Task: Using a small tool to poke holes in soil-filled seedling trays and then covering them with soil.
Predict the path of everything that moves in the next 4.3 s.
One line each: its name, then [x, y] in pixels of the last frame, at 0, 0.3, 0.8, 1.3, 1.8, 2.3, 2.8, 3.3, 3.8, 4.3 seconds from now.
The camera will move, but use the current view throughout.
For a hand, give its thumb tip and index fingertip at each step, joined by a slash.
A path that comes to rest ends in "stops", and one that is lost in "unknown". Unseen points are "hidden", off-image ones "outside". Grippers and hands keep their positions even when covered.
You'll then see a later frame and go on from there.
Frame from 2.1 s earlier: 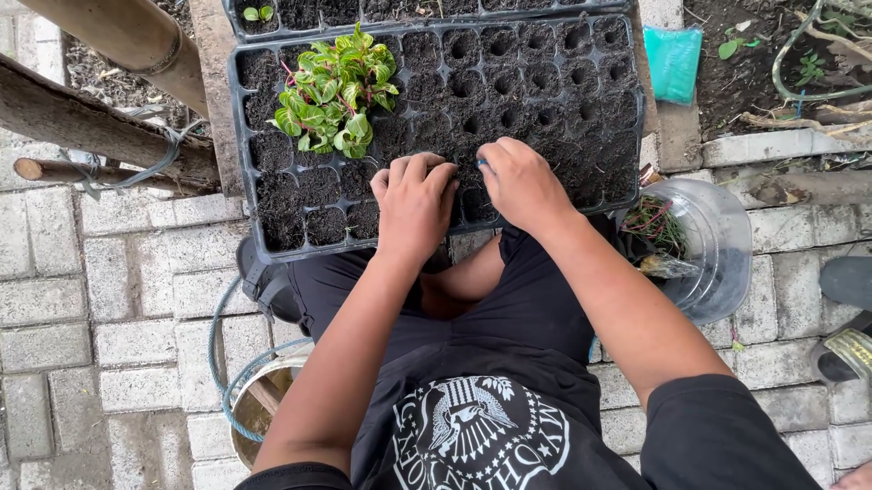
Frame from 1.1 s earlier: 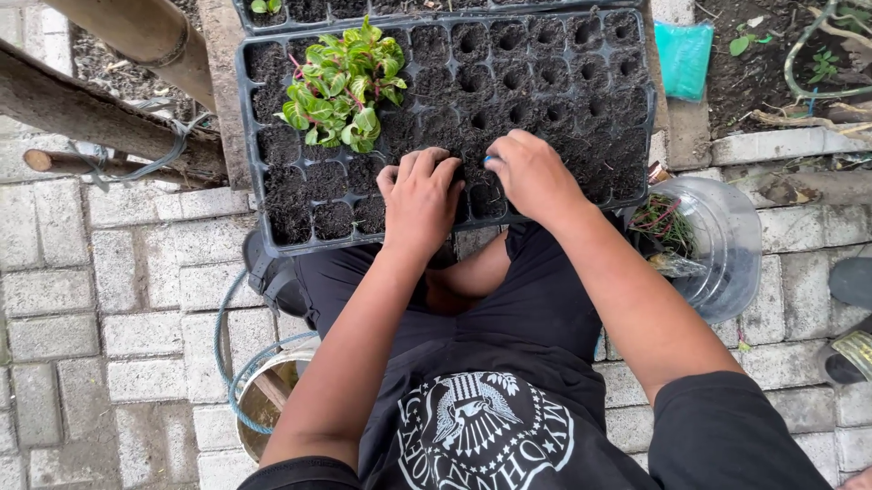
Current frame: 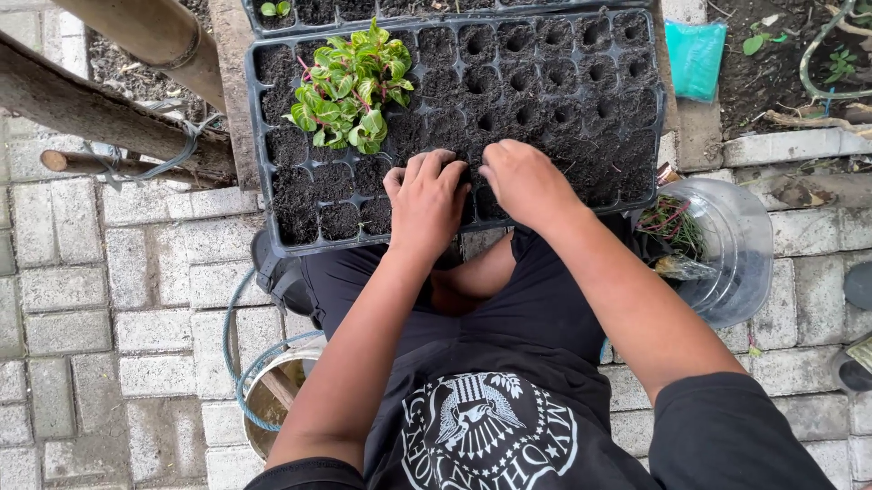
small blue poking tool: hidden hidden [547, 130] [609, 117] [591, 136] [575, 152] [573, 153] [572, 151] hidden hidden
left hand: [466, 189]/[464, 169] [465, 187]/[463, 168] [507, 191]/[485, 168] [510, 180]/[480, 176] [499, 183]/[484, 162] [460, 171]/[449, 173] [461, 196]/[455, 183] stops
right hand: [487, 170]/[496, 169] [480, 160]/[488, 162] [568, 129]/[561, 122] [635, 117]/[626, 111] [573, 155]/[574, 146] [581, 155]/[580, 145] [572, 157]/[574, 150] [577, 152]/[577, 145] [564, 149]/[564, 144] [562, 164]/[561, 157]

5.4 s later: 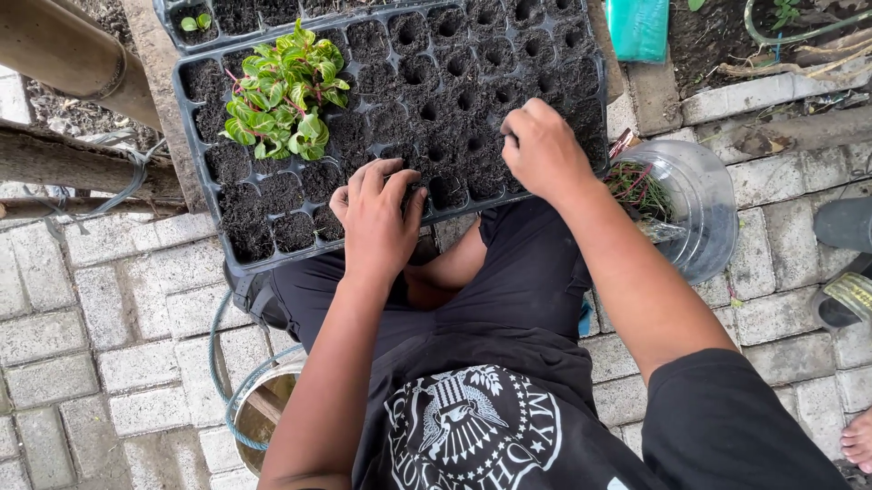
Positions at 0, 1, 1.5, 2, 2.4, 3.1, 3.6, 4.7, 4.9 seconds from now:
small blue poking tool: hidden [567, 126] [556, 125] [563, 125] [558, 125] hidden hidden hidden [590, 105]
left hand: [425, 191]/[419, 179] [532, 181]/[511, 147] [406, 209]/[382, 177] [393, 226]/[372, 198] [404, 228]/[385, 201] [415, 221]/[403, 198] [404, 217]/[394, 194] [401, 217]/[391, 197] [394, 222]/[382, 200]
right hand: [515, 137]/[507, 134] [577, 126]/[572, 118] [562, 127]/[558, 119] [569, 125]/[569, 118] [563, 126]/[563, 119] [554, 132]/[552, 127] [554, 143]/[554, 137] [557, 130]/[557, 125] [608, 108]/[608, 102]

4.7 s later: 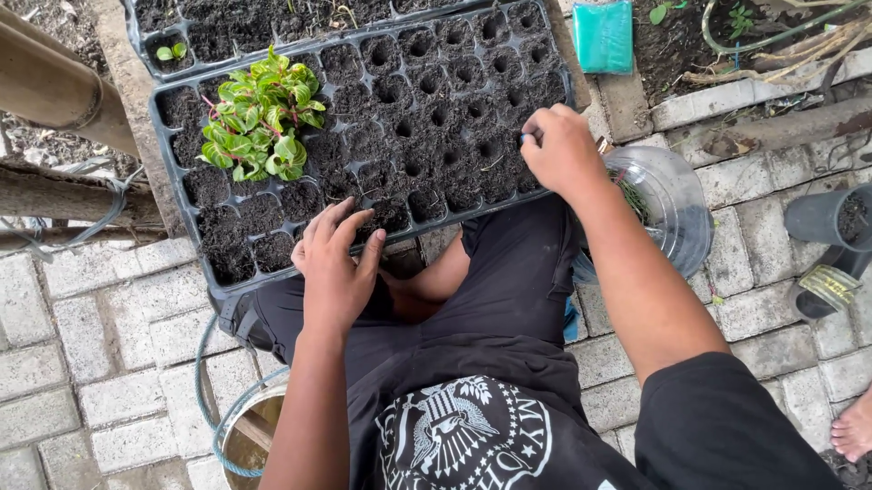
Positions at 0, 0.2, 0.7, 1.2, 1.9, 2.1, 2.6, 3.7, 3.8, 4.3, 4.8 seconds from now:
small blue poking tool: hidden [560, 116] [562, 124] [557, 122] [563, 130] [561, 123] [551, 97] [565, 99] [564, 97] hidden hidden
left hand: [383, 230]/[373, 212] [376, 235]/[364, 214] [398, 208]/[394, 205] [399, 213]/[395, 206] [392, 220]/[388, 213] [393, 219]/[389, 211] [376, 222]/[373, 213] [349, 225]/[345, 222] [347, 226]/[340, 219] [358, 222]/[350, 215] [359, 217]/[353, 209]
right hand: [531, 140]/[530, 136] [576, 117]/[576, 112] [570, 129]/[571, 121] [561, 128]/[561, 121] [572, 133]/[567, 129] [555, 127]/[552, 123] [570, 100]/[569, 87] [575, 104]/[575, 94] [577, 98]/[577, 93] [556, 93]/[558, 89] [550, 98]/[551, 99]

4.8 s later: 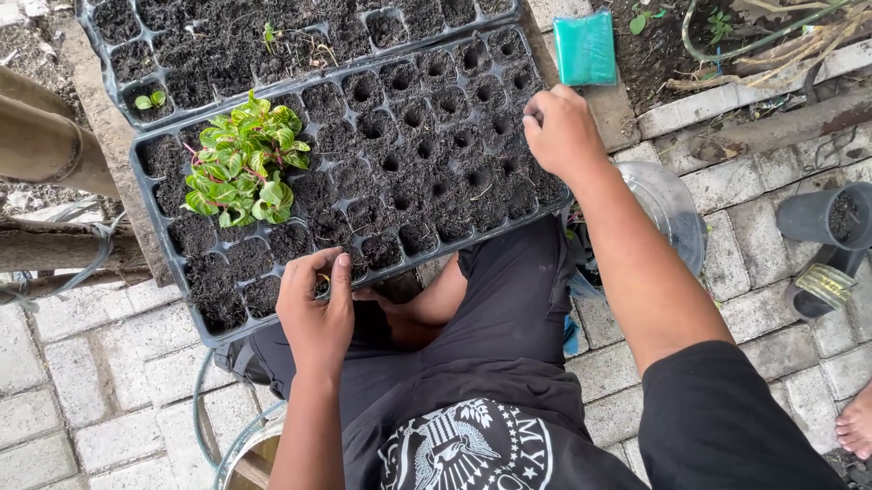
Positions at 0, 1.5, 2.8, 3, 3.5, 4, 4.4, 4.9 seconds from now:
small blue poking tool: hidden [410, 271] [440, 217] [467, 210] [446, 143] [321, 116] hidden hidden
left hand: [345, 260]/[338, 253] [369, 308]/[360, 309] [346, 394]/[343, 380] [378, 326]/[374, 314] [359, 205]/[354, 201] [371, 205]/[357, 184] [379, 202]/[362, 183] [390, 208]/[374, 185]
right hand: [532, 119]/[532, 120] [428, 270]/[420, 258] [462, 212]/[453, 204] [488, 210]/[480, 199] [467, 144]/[462, 133] [333, 114]/[326, 108] [333, 111]/[331, 107] [335, 120]/[334, 114]

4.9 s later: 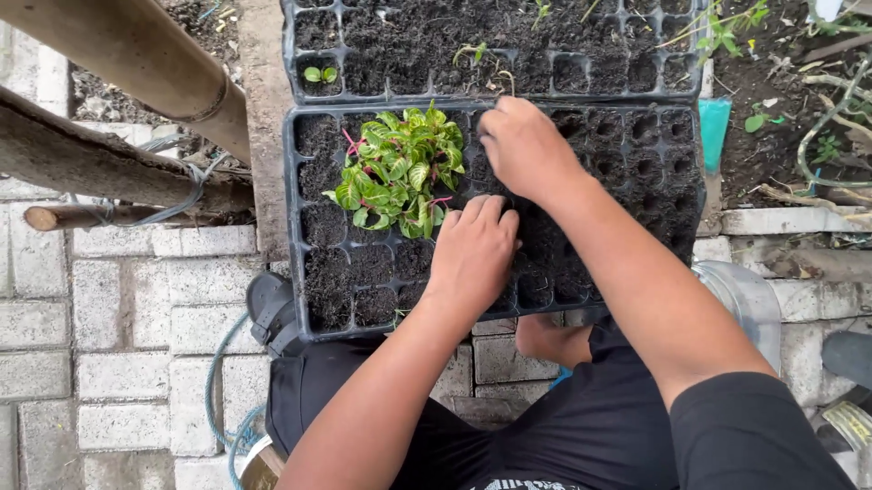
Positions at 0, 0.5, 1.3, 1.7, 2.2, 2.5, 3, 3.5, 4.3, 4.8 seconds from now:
small blue poking tool: hidden hidden hidden [502, 143] [494, 161] [501, 160] [501, 163] [500, 167] hidden hidden
left hand: [512, 245]/[508, 219] [514, 238]/[508, 213] [494, 227]/[489, 207] [491, 234]/[491, 206] [507, 250]/[500, 214] [509, 256]/[501, 217] [506, 253]/[499, 216] [502, 248]/[495, 209] [489, 239]/[482, 200] [491, 239]/[483, 199]
right hand: [489, 140]/[489, 133] [499, 133]/[501, 133] [490, 134]/[487, 133] [516, 141]/[513, 132] [507, 161]/[501, 153] [518, 159]/[513, 150] [493, 168]/[492, 158] [511, 166]/[508, 162] [495, 161]/[494, 162] [495, 168]/[495, 167]

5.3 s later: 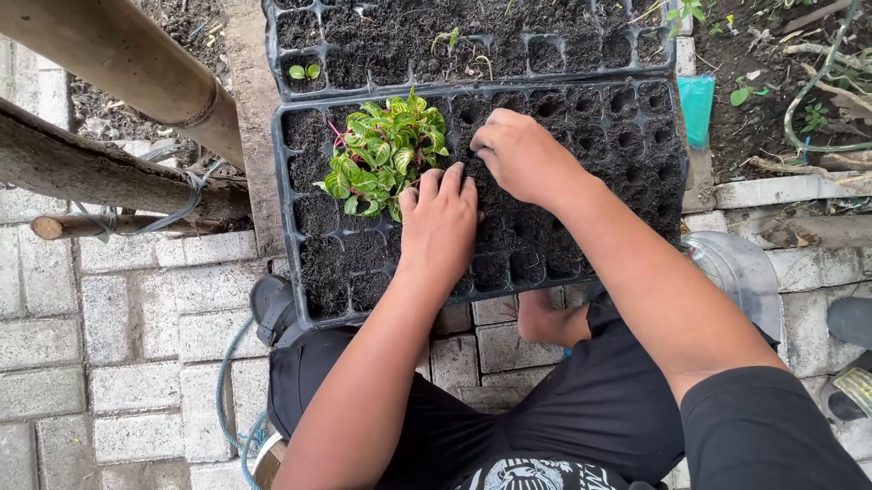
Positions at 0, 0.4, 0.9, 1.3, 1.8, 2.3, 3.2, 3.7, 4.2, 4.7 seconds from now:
small blue poking tool: hidden hidden hidden hidden hidden [485, 142] [487, 185] hidden hidden hidden
left hand: [477, 219]/[466, 181] [479, 221]/[466, 181] [479, 221]/[467, 181] [480, 222]/[467, 182] [478, 223]/[467, 182] [481, 223]/[471, 184] [463, 207]/[457, 197] [454, 205]/[457, 203] [448, 203]/[454, 202] [443, 207]/[448, 204]
right hand: [482, 151]/[477, 146] [479, 149]/[478, 140] [480, 149]/[480, 143] [480, 153]/[480, 147] [478, 145]/[478, 145] [500, 134]/[495, 130] [500, 184]/[494, 179] [490, 193]/[486, 191] [476, 190]/[473, 193] [488, 193]/[489, 197]

